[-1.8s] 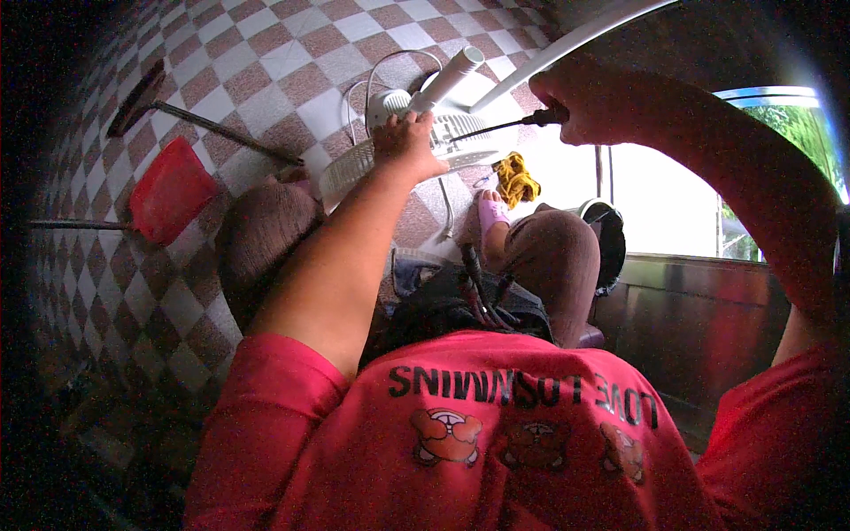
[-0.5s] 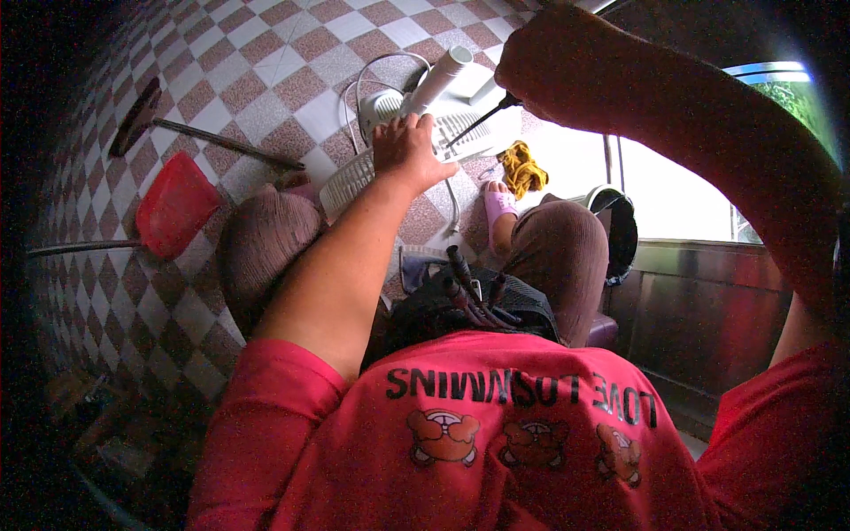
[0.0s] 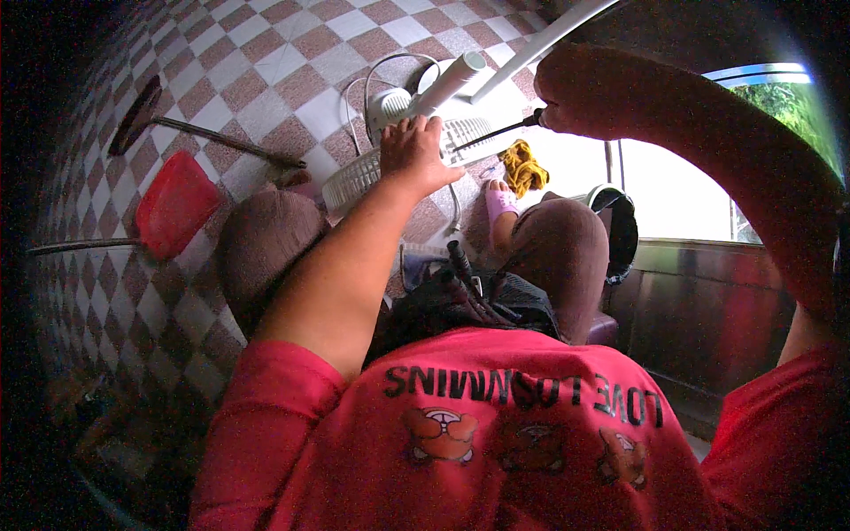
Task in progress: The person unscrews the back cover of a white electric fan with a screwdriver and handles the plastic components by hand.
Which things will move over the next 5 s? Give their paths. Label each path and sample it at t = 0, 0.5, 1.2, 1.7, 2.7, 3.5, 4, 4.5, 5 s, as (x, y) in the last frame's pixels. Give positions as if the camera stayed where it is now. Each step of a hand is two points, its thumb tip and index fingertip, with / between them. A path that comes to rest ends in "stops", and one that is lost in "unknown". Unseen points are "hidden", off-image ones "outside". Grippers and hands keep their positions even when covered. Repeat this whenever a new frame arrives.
right hand: (550, 119)/(574, 117) (551, 114)/(580, 120) (567, 104)/(570, 85) (568, 149)/(589, 124) (566, 121)/(576, 110) (563, 94)/(555, 80) (546, 106)/(566, 105) (541, 88)/(530, 74) (563, 106)/(561, 85)

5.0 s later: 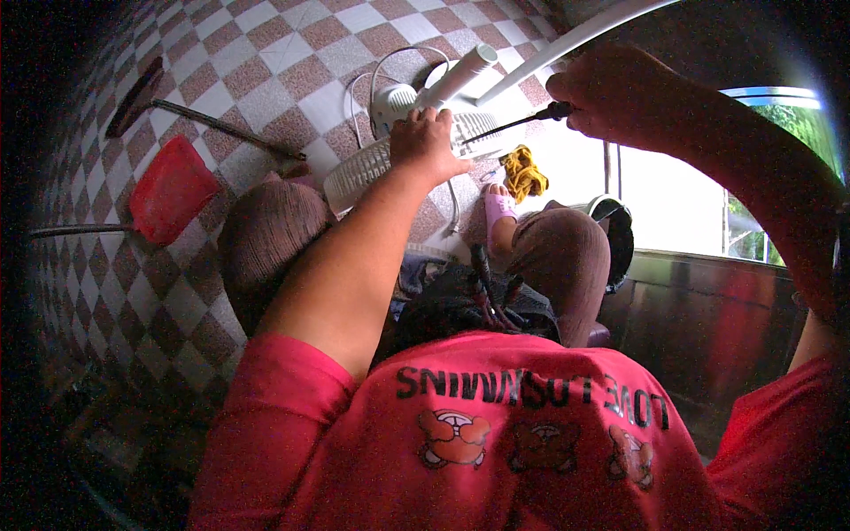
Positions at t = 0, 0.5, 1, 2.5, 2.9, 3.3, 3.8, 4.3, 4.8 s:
black-handled screwdriver: (525, 119) (528, 123) (525, 125) (560, 122) (557, 117) (554, 111) (559, 109) (558, 109) (552, 98)
left hand: (467, 162)/(445, 117) (467, 165)/(448, 117) (468, 162)/(449, 118) (479, 148)/(457, 111) stops
right hand: (583, 114)/(583, 92) (578, 122)/(590, 106) (584, 125)/(582, 107) (588, 116)/(605, 125) (615, 136)/(597, 109) (611, 120)/(590, 99) (610, 113)/(594, 88) (613, 110)/(594, 88) (610, 97)/(587, 78)

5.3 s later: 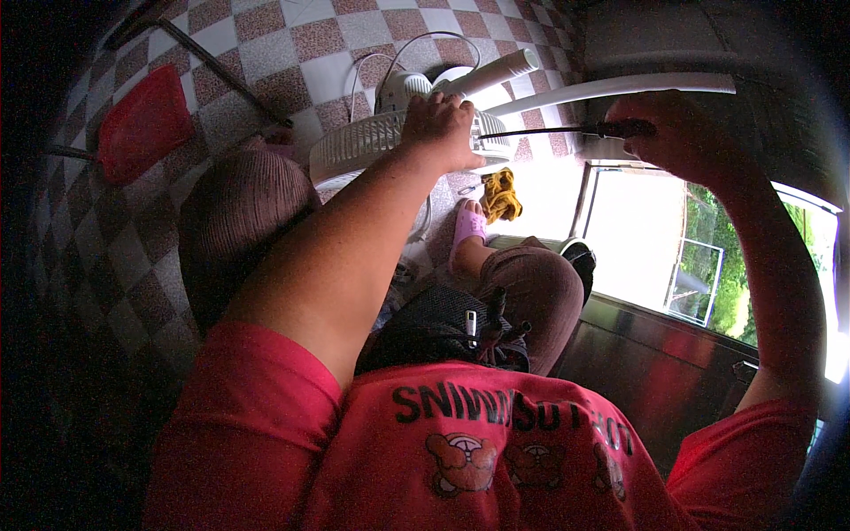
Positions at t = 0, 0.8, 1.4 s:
right hand: (631, 142)/(615, 118) (623, 138)/(614, 118) (612, 131)/(613, 119)

